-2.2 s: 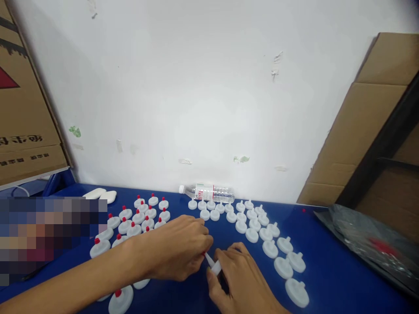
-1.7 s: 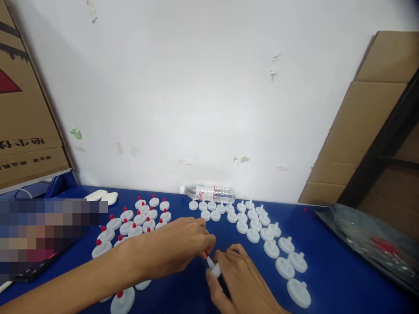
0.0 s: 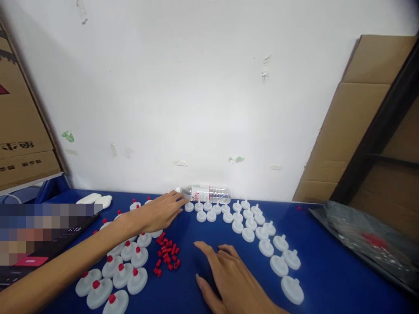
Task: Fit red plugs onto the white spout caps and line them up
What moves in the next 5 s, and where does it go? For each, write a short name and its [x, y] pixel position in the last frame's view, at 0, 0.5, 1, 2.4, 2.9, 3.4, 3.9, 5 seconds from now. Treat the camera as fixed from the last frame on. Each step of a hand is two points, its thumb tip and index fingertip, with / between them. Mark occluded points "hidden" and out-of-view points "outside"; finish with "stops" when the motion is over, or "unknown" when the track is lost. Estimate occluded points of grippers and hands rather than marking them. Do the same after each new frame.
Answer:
white spout cap: [189, 207] [196, 244] [204, 262] [201, 269] [204, 260] [204, 263] [203, 265] [181, 215]
small red plug: hidden hidden hidden [194, 256] [197, 250] [197, 254] hidden [180, 209]
left hand: [182, 209]/[190, 204] [198, 241]/[196, 242] [179, 262]/[182, 260] [190, 256]/[191, 261] [192, 251]/[194, 257] [184, 250]/[193, 262] [183, 251]/[196, 263] [175, 203]/[180, 208]
right hand: [204, 281]/[194, 245] [203, 271]/[206, 233] [202, 274]/[205, 253] [200, 282]/[202, 264] [203, 272]/[203, 255] [206, 271]/[202, 266] [205, 271]/[202, 267] [203, 269]/[196, 249]

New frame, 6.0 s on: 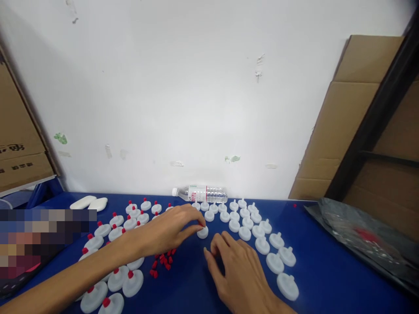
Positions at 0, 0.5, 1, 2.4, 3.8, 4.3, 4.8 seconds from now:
white spout cap: [202, 232] [202, 248] [206, 253] [208, 258] [182, 233] hidden hidden
white spout cap: [209, 215] [209, 215] [209, 215] [209, 215] [209, 215] [209, 250] [208, 253]
left hand: [201, 229]/[205, 230] [205, 240]/[209, 248] [208, 251]/[212, 249] [220, 278]/[222, 272] [203, 217]/[208, 213] [207, 238]/[204, 242] [158, 253]/[173, 263]
right hand: [210, 251]/[213, 260] [206, 257]/[210, 247] [205, 257]/[211, 254] [204, 262]/[210, 254] [212, 250]/[203, 244] [202, 253]/[204, 237] [203, 258]/[201, 245]

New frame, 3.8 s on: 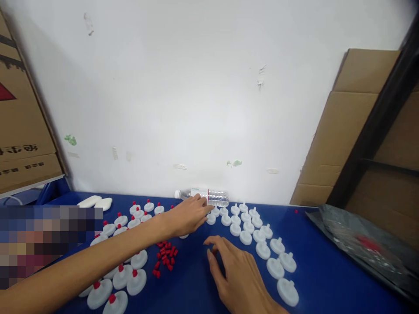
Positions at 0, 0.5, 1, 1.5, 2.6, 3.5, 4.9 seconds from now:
white spout cap: [211, 219] [210, 252] [209, 255] [209, 256] [211, 255] [203, 241] hidden
white spout cap: [197, 210] [197, 210] [197, 210] [197, 210] [197, 210] [197, 210] [199, 223]
left hand: [204, 220]/[210, 216] [209, 240]/[206, 244] [161, 253]/[175, 264] [166, 255]/[174, 267] [202, 243]/[196, 255] [195, 232]/[192, 241] [198, 223]/[212, 221]
right hand: [213, 252]/[204, 247] [203, 255]/[205, 240] [204, 261]/[202, 248] [205, 262]/[202, 248] [206, 260]/[202, 251] [207, 261]/[208, 230] [210, 261]/[202, 240]

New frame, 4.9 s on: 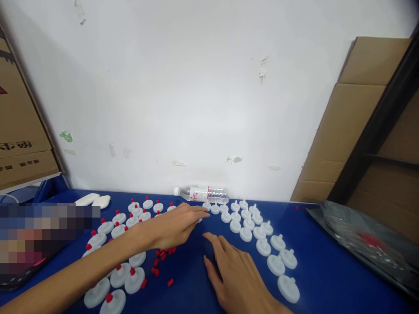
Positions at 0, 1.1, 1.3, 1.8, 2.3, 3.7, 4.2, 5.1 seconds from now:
white spout cap: [199, 220] [211, 254] [211, 255] [210, 257] [208, 260] [211, 259] [173, 212] [167, 222]
small red plug: [170, 282] [170, 282] [170, 282] hidden hidden hidden [171, 203] hidden
left hand: [197, 220]/[212, 218] [201, 246]/[200, 247] [179, 271]/[161, 278] [169, 276]/[165, 278] unknown
right hand: [210, 258]/[202, 236] [202, 257]/[207, 249] [203, 257]/[207, 252] [203, 260]/[207, 255] [200, 266]/[204, 260] [203, 263]/[206, 259] [204, 258]/[203, 231] [208, 257]/[200, 243]

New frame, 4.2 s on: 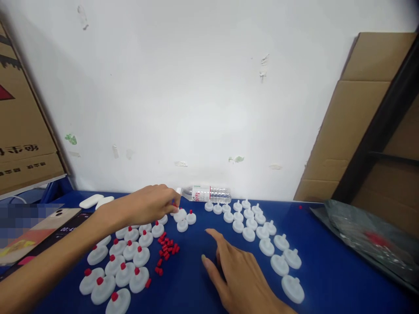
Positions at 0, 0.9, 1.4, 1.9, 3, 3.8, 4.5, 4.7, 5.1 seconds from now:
white spout cap: [175, 212] [169, 223] stops
white spout cap: [238, 227] [238, 227] [235, 226] [219, 234] [213, 247] [212, 253] [195, 223] [169, 191] [169, 203]
small red plug: [174, 203] hidden hidden hidden hidden [169, 216] stops
small red plug: hidden hidden hidden hidden hidden hidden [188, 217] [163, 187] [164, 190]
left hand: [177, 208]/[172, 215] [164, 214]/[167, 217] [168, 240]/[176, 244] [174, 251]/[178, 254] [201, 239]/[205, 250] [190, 247]/[193, 260] [182, 216]/[184, 224] [166, 191]/[165, 195] [168, 202]/[169, 194]
right hand: [207, 258]/[205, 231] [211, 257]/[203, 243] [226, 242]/[224, 223] [218, 253]/[211, 237] [219, 258]/[203, 256] [220, 263]/[200, 266] [208, 266]/[192, 242] [209, 264]/[195, 241] [211, 263]/[197, 247]

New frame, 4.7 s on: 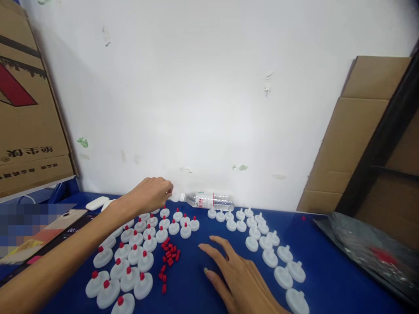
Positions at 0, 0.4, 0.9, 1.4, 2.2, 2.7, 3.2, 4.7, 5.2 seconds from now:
white spout cap: [175, 195] [174, 207] stops
white spout cap: [251, 243] [251, 243] [240, 245] [228, 246] [224, 251] [215, 260] [214, 261] [214, 259] [173, 198]
small red plug: [170, 192] [171, 195] [173, 199] [175, 204] [175, 204] [175, 204] [175, 204] [175, 204] hidden
small red plug: hidden hidden hidden hidden hidden [188, 247] hidden hidden [168, 193]
left hand: [172, 196]/[170, 199] [173, 207]/[174, 199] [179, 208]/[176, 214] [152, 278]/[155, 279] [154, 294]/[158, 285] [179, 251]/[185, 253] [205, 250]/[206, 257] [194, 255]/[197, 268] [167, 195]/[170, 198]
right hand: [213, 272]/[200, 247] [215, 271]/[202, 254] [231, 249]/[225, 229] [226, 259]/[217, 241] [229, 260]/[218, 246] [219, 273]/[209, 272] [216, 273]/[206, 271] [223, 272]/[199, 263] [211, 277]/[199, 259]

